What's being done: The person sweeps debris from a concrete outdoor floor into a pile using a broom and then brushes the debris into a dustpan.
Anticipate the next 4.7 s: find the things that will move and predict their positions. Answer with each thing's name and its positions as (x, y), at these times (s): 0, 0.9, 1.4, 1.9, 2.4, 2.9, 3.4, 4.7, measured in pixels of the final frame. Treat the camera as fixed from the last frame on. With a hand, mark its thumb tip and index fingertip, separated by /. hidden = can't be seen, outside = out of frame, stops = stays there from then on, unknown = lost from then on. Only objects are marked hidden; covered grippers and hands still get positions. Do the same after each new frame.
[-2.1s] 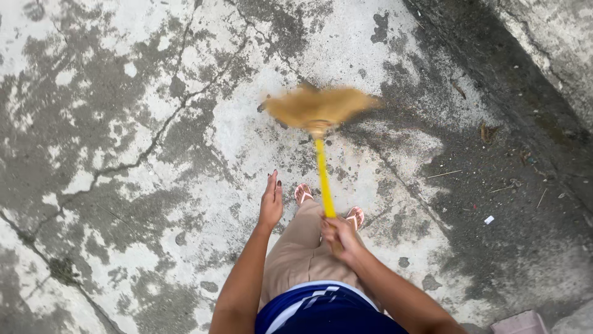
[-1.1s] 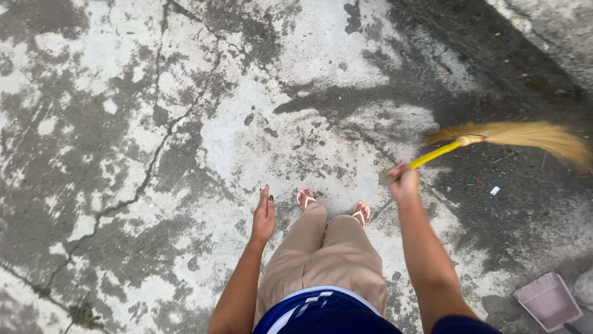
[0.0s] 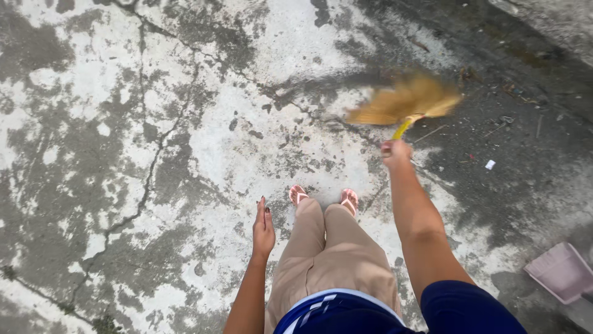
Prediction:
straw broom with yellow handle: (413, 116) (384, 150) (492, 159) (205, 122) (320, 62) (351, 53) (217, 72) outside
left hand: (267, 212)/(263, 198) (306, 225)/(302, 209) (299, 214)/(291, 198) (249, 141)/(247, 126) (231, 122)/(232, 112) (226, 106)/(227, 97) (214, 98)/(216, 89) (211, 45)/(213, 40)
right hand: (390, 137)/(390, 135) (387, 183)/(386, 183) (415, 193)/(417, 194) (273, 176)/(273, 176) (352, 96)/(350, 96) (299, 133)/(299, 132) (242, 113)/(244, 114) (252, 39)/(253, 40)

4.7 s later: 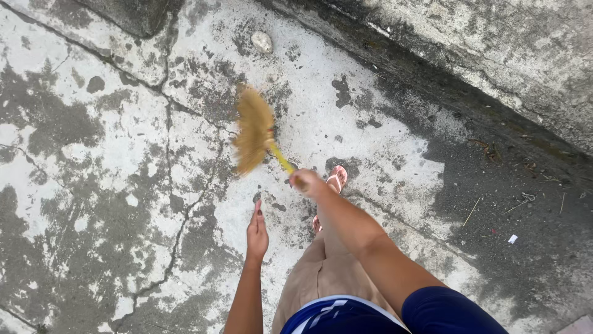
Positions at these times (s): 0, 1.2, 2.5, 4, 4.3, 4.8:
straw broom with yellow handle: (268, 139) outside (252, 41) (370, 123) (491, 178) (318, 39)
left hand: (259, 214)/(259, 201) (228, 119)/(233, 113) (241, 80)/(249, 79) (277, 122)/(285, 117) (252, 128)/(258, 122) (234, 84)/(242, 84)
right hand: (290, 177)/(291, 176) (249, 54)/(241, 56) (276, 115)/(278, 122) (362, 165)/(358, 161) (425, 182)/(424, 185) (339, 134)/(329, 130)

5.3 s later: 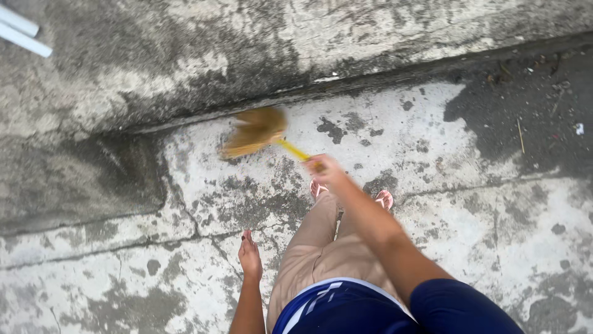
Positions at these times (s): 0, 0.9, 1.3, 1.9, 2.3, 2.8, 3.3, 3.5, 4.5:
straw broom with yellow handle: (273, 138) (327, 194) (378, 197) (503, 143) (358, 166) outside (492, 116) (496, 132) (566, 113)
left hand: (243, 236)/(245, 227) (317, 228)/(317, 216) (322, 249)/(320, 236) (347, 213)/(346, 201) (372, 156)/(372, 146) (363, 135)/(360, 130) (455, 100)/(452, 97) (489, 105)/(483, 101) outside
right hand: (313, 161)/(309, 161) (387, 259)/(377, 259) (400, 222)/(400, 223) (459, 235)/(454, 231) (389, 198)/(386, 200) (546, 126)/(546, 125) (491, 196)/(482, 192) (492, 172)/(489, 172) (570, 203)/(559, 197)

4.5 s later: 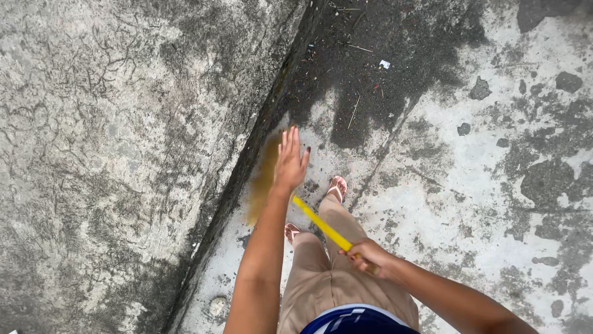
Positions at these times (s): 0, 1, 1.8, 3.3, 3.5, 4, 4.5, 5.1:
straw broom with yellow handle: (289, 195) (452, 30) (374, 199) (410, 123) (413, 44) (505, 173) (500, 163) (501, 53)
left hand: (308, 153)/(294, 129) (350, 154)/(343, 128) (337, 88)/(344, 65) (359, 77)/(371, 58) (359, 72)/(369, 54) (402, 91)/(415, 72) (460, 73)/(464, 50) (479, 68)/(483, 45)
right hand: (348, 252)/(341, 252) (422, 158)/(425, 158) (330, 224)/(331, 223) (357, 137)/(358, 142) (356, 101)/(359, 102) (392, 238)/(408, 239) (444, 174)/(441, 178) (456, 184)/(463, 176)

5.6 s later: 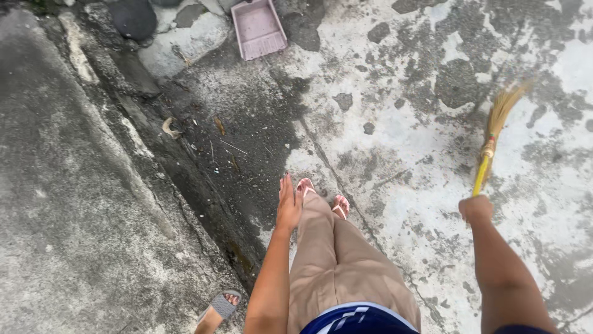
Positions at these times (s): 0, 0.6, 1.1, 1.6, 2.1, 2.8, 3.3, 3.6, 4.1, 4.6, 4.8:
straw broom with yellow handle: (489, 147) (276, 123) (382, 90) (351, 122) (285, 92) (373, 23) (265, 64) (319, 13) outside outside outside
left hand: (298, 188)/(287, 172) (268, 177)/(259, 164) (261, 169)/(253, 156) (259, 176)/(251, 165) (267, 156)/(259, 143) (275, 88)/(259, 78) (288, 48)/(270, 34) (285, 14)/outside outside outside outside
right hand: (465, 204)/(469, 208) (307, 173)/(310, 171) (434, 212)/(440, 204) (346, 177)/(351, 179) (368, 184)/(368, 171) (375, 69)/(382, 65) (354, 92)/(343, 85) (433, 72)/(427, 59) outside outside outside

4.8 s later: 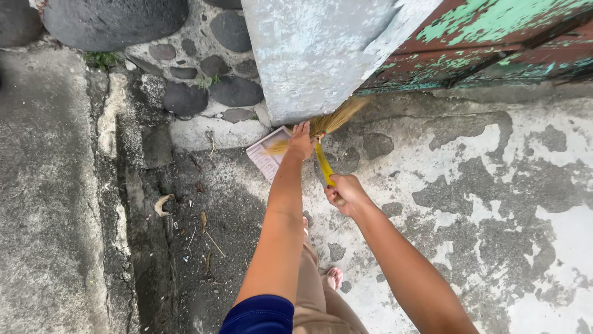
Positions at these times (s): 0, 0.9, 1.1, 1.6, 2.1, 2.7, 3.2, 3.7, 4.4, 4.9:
straw broom with yellow handle: (317, 141) (323, 154) (326, 154) (320, 151) (383, 165) (283, 199) (308, 196) (280, 213) (233, 168) (207, 206)
pink dustpan with black handle: (272, 152) (272, 152) (272, 152) (274, 154) (285, 186) (261, 237) (228, 230) (226, 236) stops
left hand: (316, 140)/(306, 119) (320, 133)/(326, 122) (324, 130)/(328, 119) (313, 153)/(310, 154) (263, 195)/(256, 196) (222, 263)/(228, 263) (191, 298)/(199, 296) (198, 295)/(205, 293) (201, 292)/(209, 288) (199, 291)/(208, 287)
right hand: (332, 179)/(331, 183) (331, 181)/(329, 181) (334, 184)/(334, 184) (342, 217)/(339, 216) (419, 251)/(417, 235) (316, 253)/(317, 245) (389, 295)/(384, 269) (311, 268)/(313, 265) (290, 237)/(291, 224) (324, 272)/(309, 249)

